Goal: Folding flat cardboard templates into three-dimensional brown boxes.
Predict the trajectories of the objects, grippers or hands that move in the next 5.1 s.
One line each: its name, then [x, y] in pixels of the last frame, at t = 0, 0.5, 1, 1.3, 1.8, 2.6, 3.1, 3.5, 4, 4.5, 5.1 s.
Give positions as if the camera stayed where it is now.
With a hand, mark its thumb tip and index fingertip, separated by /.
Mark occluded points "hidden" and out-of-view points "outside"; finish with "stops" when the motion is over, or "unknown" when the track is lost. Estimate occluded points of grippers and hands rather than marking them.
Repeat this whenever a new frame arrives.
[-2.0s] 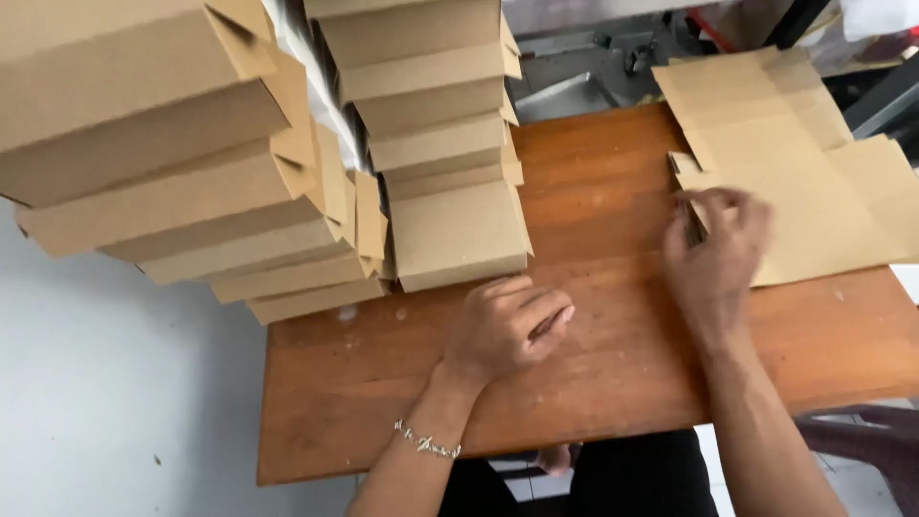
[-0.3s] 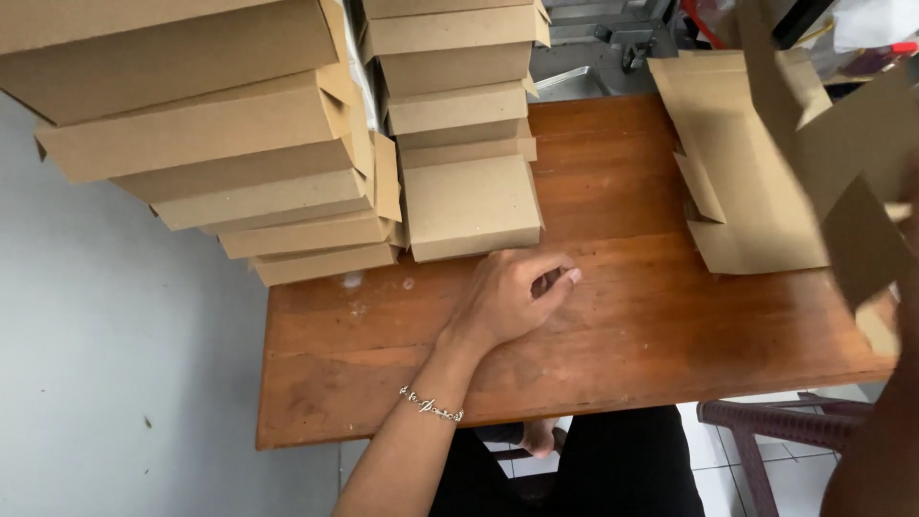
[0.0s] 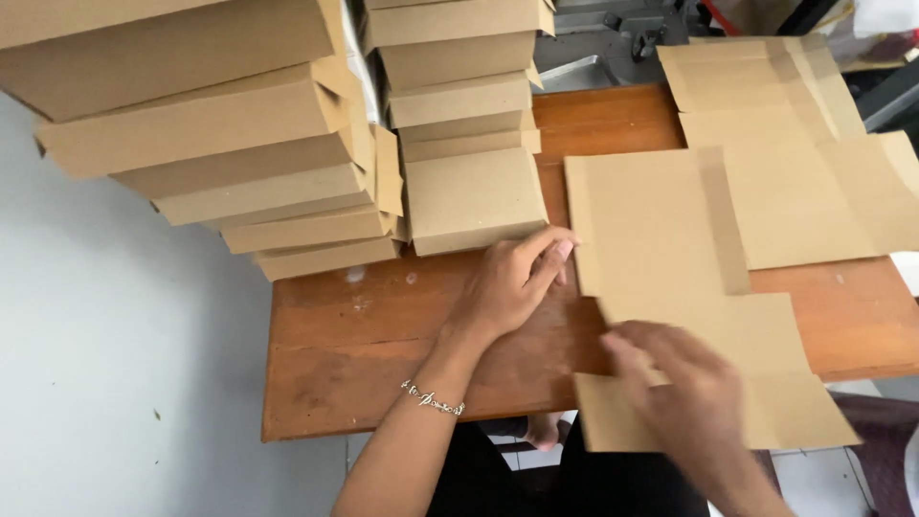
brown cardboard box template: [686, 302] [668, 301] [678, 312] [697, 309] [680, 271] [708, 250] [697, 241] [698, 251] [716, 264] [703, 271] [690, 240]
left hand: [566, 248]/[578, 252] [570, 259]/[577, 261] [586, 264]/[591, 273] [596, 276]/[602, 263] [571, 346]/[550, 302] [593, 343]/[586, 311] [671, 385]/[659, 330] [681, 408]/[665, 344] [653, 384]/[658, 343] [660, 384]/[677, 342] [651, 309]/[647, 279]
right hand: [615, 342]/[615, 338] [762, 356]/[798, 325] [801, 374]/[788, 363] [838, 366]/[831, 368] [778, 317]/[768, 313] [817, 360]/[873, 327] [696, 373]/[707, 336] [694, 409]/[710, 354] [750, 399]/[764, 362] [755, 386]/[764, 361] [739, 317]/[747, 278]

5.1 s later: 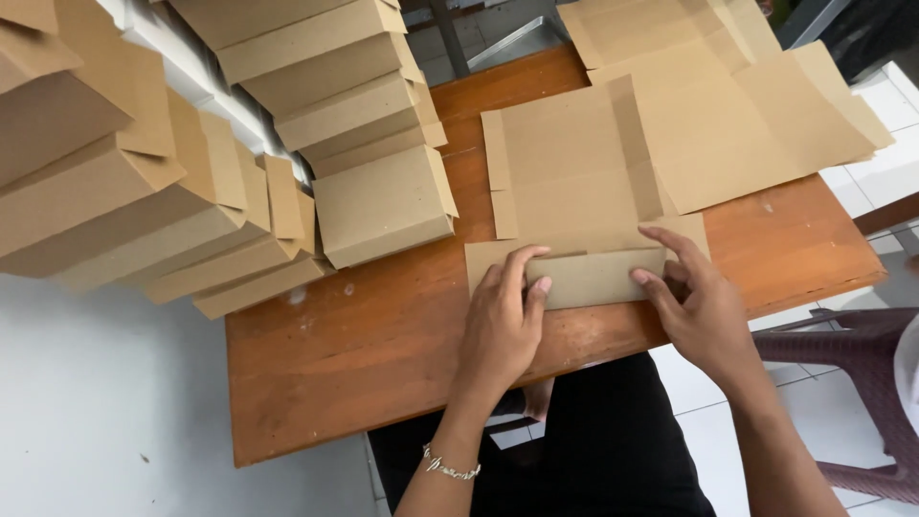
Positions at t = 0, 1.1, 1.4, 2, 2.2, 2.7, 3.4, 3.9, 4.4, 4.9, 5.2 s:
brown cardboard box template: [577, 205] [568, 222] [570, 219] [576, 224] [575, 222] [579, 216] [580, 205] [585, 178] stops
left hand: [544, 281]/[542, 251] [587, 365]/[566, 336] [561, 356]/[575, 306] [505, 330]/[444, 276] [508, 330]/[468, 265] [572, 325]/[575, 260] [554, 336]/[585, 296] [553, 283]/[561, 260] [556, 258]/[574, 214] [575, 275]/[583, 227] [548, 273]/[593, 231]
right hand: [639, 270]/[645, 229] [636, 352]/[638, 330] [623, 350]/[622, 295] [692, 321]/[722, 262] [688, 300]/[731, 229] [615, 310]/[621, 270] [666, 309]/[631, 281] [633, 275]/[623, 258] [614, 255]/[619, 216] [607, 266]/[597, 232] [608, 280]/[599, 238]

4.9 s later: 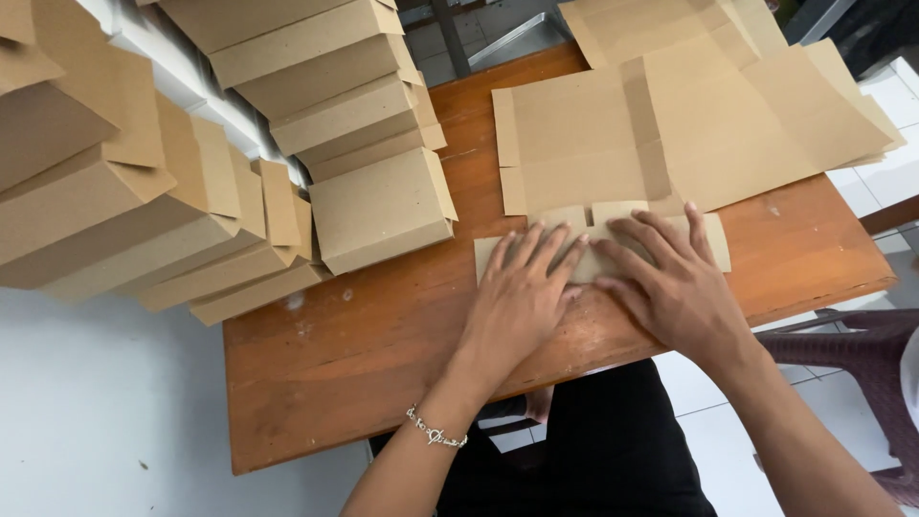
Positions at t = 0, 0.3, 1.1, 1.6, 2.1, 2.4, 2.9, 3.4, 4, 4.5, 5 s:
brown cardboard box template: [589, 180] [590, 182] [599, 188] [599, 208] [588, 207] [594, 245] [594, 261] [601, 266] [590, 282] [586, 290] [596, 272]
left hand: [575, 285]/[583, 235] [547, 282]/[593, 240] [568, 271]/[607, 258] [564, 229]/[581, 197] [569, 259]/[587, 233] [595, 350]/[582, 299] [542, 364]/[562, 373] [504, 391]/[553, 357] [529, 476]/[548, 358] [571, 391]/[570, 349] [550, 353]/[517, 310]
right hand: [608, 276]/[598, 241] [609, 290]/[599, 247] [636, 276]/[616, 246] [627, 228]/[622, 205] [628, 255]/[634, 231] [634, 352]/[650, 313] [679, 359]/[683, 374] [684, 397]/[655, 377] [690, 398]/[644, 371] [754, 401]/[679, 360] [748, 319]/[815, 214]

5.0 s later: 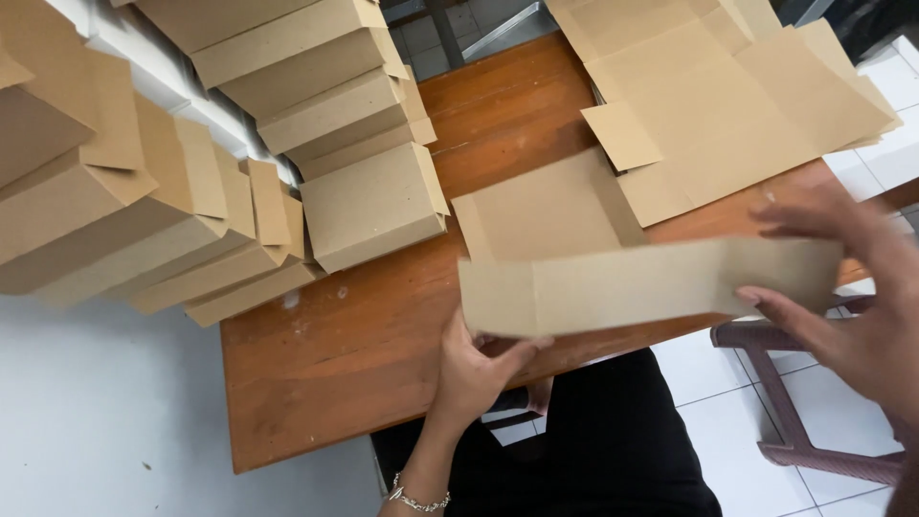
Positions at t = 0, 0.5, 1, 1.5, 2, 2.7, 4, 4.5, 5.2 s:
brown cardboard box template: [589, 258] [574, 256] [579, 270] [570, 276] [574, 268] [574, 279] [596, 161] [586, 151] [598, 153]
left hand: [545, 341]/[511, 299] [531, 313]/[524, 284] [528, 326]/[536, 302] [522, 322]/[531, 303] [534, 309]/[469, 248] [532, 324]/[522, 293] [553, 192]/[566, 148] [541, 187]/[533, 136] [420, 162]/[473, 102]
right hand: [743, 300]/[809, 191] [678, 290]/[759, 184] [671, 288]/[710, 191] [639, 310]/[662, 201] [627, 304]/[616, 240] [611, 305]/[609, 251] [645, 172]/[659, 122] [625, 171]/[626, 128] [705, 215]/[731, 162]

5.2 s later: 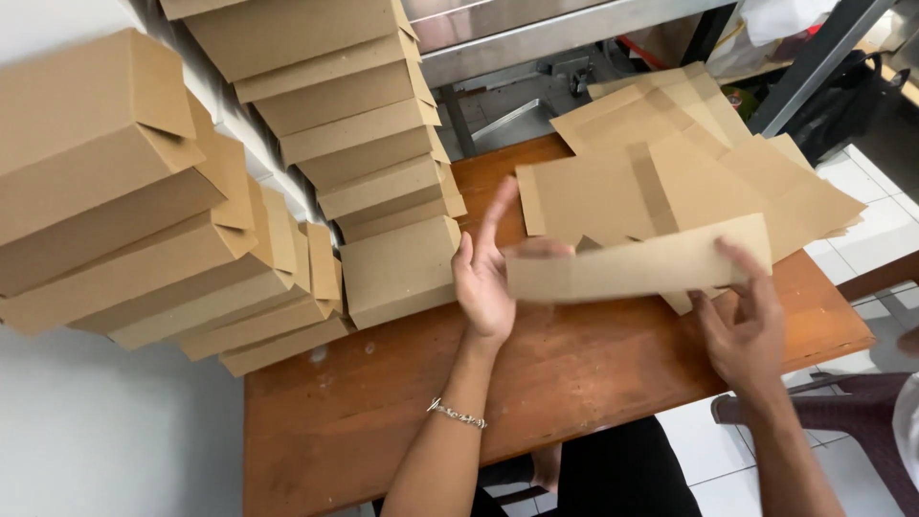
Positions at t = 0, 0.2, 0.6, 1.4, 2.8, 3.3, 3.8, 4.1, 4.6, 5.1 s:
brown cardboard box template: [617, 237] [617, 261] [614, 281] [622, 251] [623, 262] [615, 265] [615, 288] [617, 288] [608, 277] [599, 267]
left hand: [473, 237]/[515, 191] [563, 260]/[592, 272] [608, 299]/[586, 310] [540, 274]/[540, 251] [540, 285]/[568, 261] [541, 300]/[578, 280] [556, 298]/[550, 290] [600, 432]/[606, 457] [598, 385]/[626, 371] [620, 362]/[590, 318]
right hand: [708, 292]/[727, 249] [721, 350]/[709, 339] [820, 328]/[793, 324] [725, 273]/[735, 256] [738, 335]/[753, 326] [732, 313]/[720, 284] [756, 286]/[731, 271] [768, 275]/[749, 275] [741, 295]/[720, 275] [706, 308]/[723, 313]

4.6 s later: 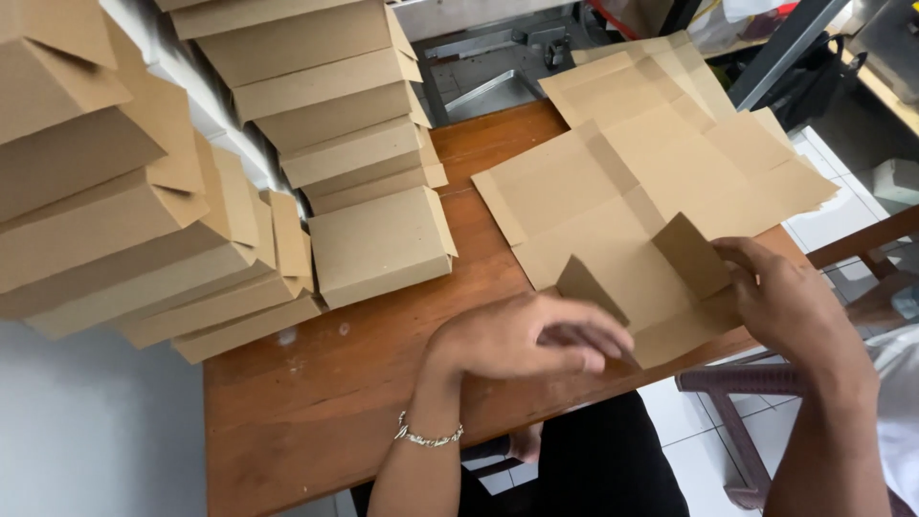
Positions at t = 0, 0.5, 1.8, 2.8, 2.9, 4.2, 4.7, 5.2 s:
brown cardboard box template: [603, 251] [592, 240] [591, 226] [582, 229] [581, 226] [590, 205] [581, 218] [577, 223]
left hand: [600, 366]/[627, 350] [618, 340]/[584, 294] [538, 269]/[524, 208] [533, 265]/[516, 198] [536, 263]/[516, 199] [523, 255]/[535, 189] [525, 263]/[537, 197] [538, 260]/[508, 188]
right hand: [735, 269]/[712, 248] [698, 283]/[715, 287] [661, 253]/[672, 285] [665, 286]/[661, 247] [663, 281]/[663, 230] [656, 274]/[639, 231] [655, 278]/[637, 240] [657, 274]/[640, 248]

